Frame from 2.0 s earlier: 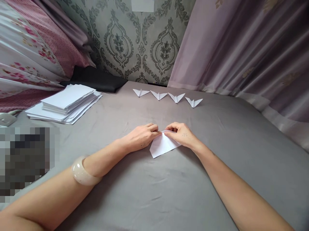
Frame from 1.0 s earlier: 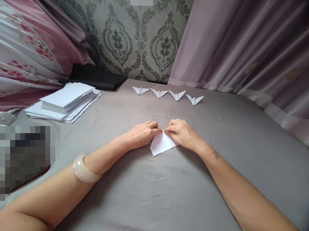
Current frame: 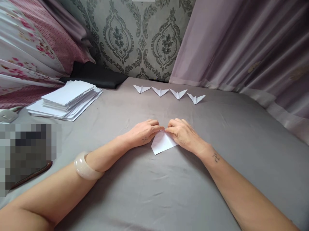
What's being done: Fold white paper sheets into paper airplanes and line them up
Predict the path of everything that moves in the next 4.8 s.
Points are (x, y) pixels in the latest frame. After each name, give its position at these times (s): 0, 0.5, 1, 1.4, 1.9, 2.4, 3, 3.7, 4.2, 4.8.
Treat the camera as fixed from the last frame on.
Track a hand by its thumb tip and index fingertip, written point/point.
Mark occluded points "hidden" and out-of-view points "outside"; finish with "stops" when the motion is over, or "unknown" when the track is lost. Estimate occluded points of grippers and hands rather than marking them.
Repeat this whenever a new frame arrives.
white folded paper airplane: (163, 141) (163, 142) (163, 141) (164, 141) (165, 141) (167, 142) (185, 146) (186, 146) (173, 136) (173, 136)
left hand: (160, 130)/(164, 130) (159, 132)/(165, 131) (160, 132)/(164, 132) (159, 131)/(164, 132) (161, 133)/(163, 134) (165, 133)/(164, 133) (179, 134)/(172, 126) (180, 143)/(172, 143) (167, 135)/(164, 138) (159, 140)/(168, 142)
right hand: (170, 130)/(165, 136) (172, 132)/(166, 139) (177, 135)/(168, 139) (184, 137)/(174, 137) (196, 144)/(182, 140) (191, 137)/(184, 135) (186, 134)/(180, 131) (179, 132)/(179, 126) (176, 140)/(166, 137) (174, 152)/(169, 144)

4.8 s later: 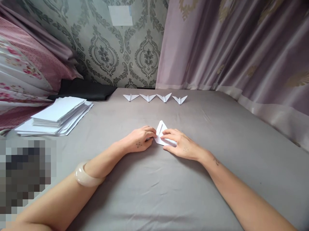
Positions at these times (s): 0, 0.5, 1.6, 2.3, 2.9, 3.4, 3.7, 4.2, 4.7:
white folded paper airplane: (162, 133) (162, 131) (161, 129) (159, 129) (158, 128) (158, 128) (159, 128) (159, 127) (163, 131)
left hand: (151, 139)/(159, 140) (157, 139)/(158, 142) (155, 136)/(156, 140) (150, 141)/(157, 142) (150, 144)/(157, 143) (150, 146)/(158, 141) (151, 145)/(158, 142) (156, 146)/(160, 139) (156, 147)/(161, 141)
right hand: (165, 147)/(159, 140) (168, 141)/(164, 144) (161, 135)/(160, 139) (160, 135)/(161, 138) (160, 134)/(161, 138) (160, 134)/(160, 138) (160, 134)/(161, 138) (160, 134)/(160, 137) (168, 134)/(170, 139)

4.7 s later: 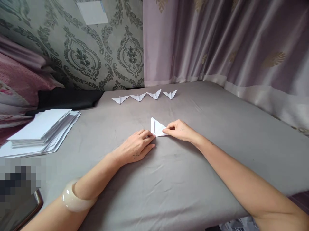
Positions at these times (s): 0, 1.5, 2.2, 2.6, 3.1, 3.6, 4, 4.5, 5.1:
white folded paper airplane: (158, 128) (161, 129) (159, 127) (159, 128) (161, 130) (157, 135) (154, 127) (150, 126) (161, 143)
left hand: (154, 145)/(158, 139) (160, 145)/(160, 138) (159, 146)/(159, 137) (159, 143)/(158, 138) (154, 137)/(155, 139) (148, 136)/(149, 130) (146, 131)/(141, 122) (141, 126)/(142, 123) (153, 138)/(152, 139)
right hand: (164, 131)/(167, 135) (173, 126)/(171, 131) (161, 144)/(158, 136) (167, 142)/(167, 142) (179, 128)/(179, 136) (161, 141)/(164, 142) (157, 135)/(162, 136) (153, 136)/(157, 136) (157, 131)/(155, 133)

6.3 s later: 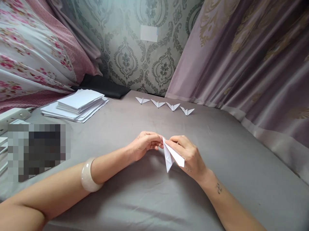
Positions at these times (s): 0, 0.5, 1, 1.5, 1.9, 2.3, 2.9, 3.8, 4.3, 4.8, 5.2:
white folded paper airplane: (171, 154) (169, 148) (172, 152) (175, 152) (174, 145) (166, 139) (160, 137) (156, 134) (160, 139) (163, 139) (163, 139)
left hand: (163, 140)/(165, 142) (163, 134)/(162, 137) (167, 138)/(167, 140) (170, 144)/(167, 146) (167, 138)/(164, 141) (157, 132)/(154, 136) (152, 134)/(158, 134) (151, 133)/(155, 136) (149, 134)/(155, 137) (146, 136)/(154, 139) (150, 136)/(156, 137)
right hand: (174, 147)/(164, 141) (182, 144)/(169, 137) (170, 141)/(163, 145) (171, 145)/(167, 149) (171, 135)/(170, 142) (165, 132)/(167, 137) (164, 137)/(158, 136) (159, 133)/(161, 139) (158, 133)/(160, 138) (157, 133)/(159, 136) (157, 134)/(160, 136)

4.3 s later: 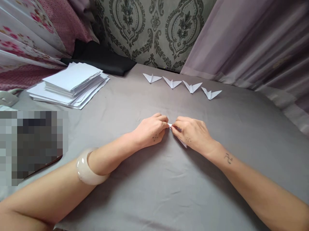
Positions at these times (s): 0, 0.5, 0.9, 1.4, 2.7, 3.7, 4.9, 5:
white folded paper airplane: (177, 134) (180, 134) (181, 134) (182, 130) (182, 129) (182, 131) (183, 124) (182, 125)
left hand: (162, 127)/(169, 130) (159, 129)/(168, 133) (163, 130)/(171, 131) (163, 132)/(167, 133) (169, 133)/(170, 130) (175, 126)/(168, 129) stops
right hand: (174, 126)/(175, 131) (173, 126)/(175, 129) (172, 126)/(176, 129) (182, 129)/(180, 128) (185, 127)/(188, 135) (185, 134)/(175, 126) (180, 139)/(172, 131) (179, 139)/(173, 130)

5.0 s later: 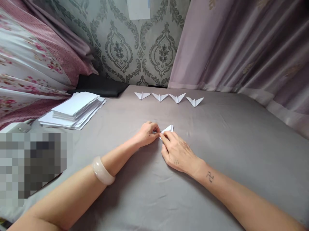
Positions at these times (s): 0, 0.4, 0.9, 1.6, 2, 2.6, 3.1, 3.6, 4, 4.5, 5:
white folded paper airplane: (168, 132) (167, 135) (171, 134) (177, 136) (177, 136) (172, 141) stops
left hand: (161, 133)/(159, 133) (161, 133)/(159, 133) (164, 135)/(161, 133) (164, 127)/(165, 136) (168, 137)/(165, 138) (162, 137)/(158, 140) (165, 138)/(162, 139) (166, 138)/(163, 138) (163, 137)/(163, 139) (161, 137)/(162, 136) (156, 138)/(163, 141)
right hand: (165, 145)/(160, 137) (172, 139)/(171, 141) (178, 135)/(172, 124) (171, 133)/(168, 135) (170, 136)/(169, 136) (176, 136)/(167, 140) (184, 135)/(180, 136) (175, 135)/(174, 135) (172, 141)/(172, 138) (169, 140)/(168, 139) (169, 140)/(167, 139)

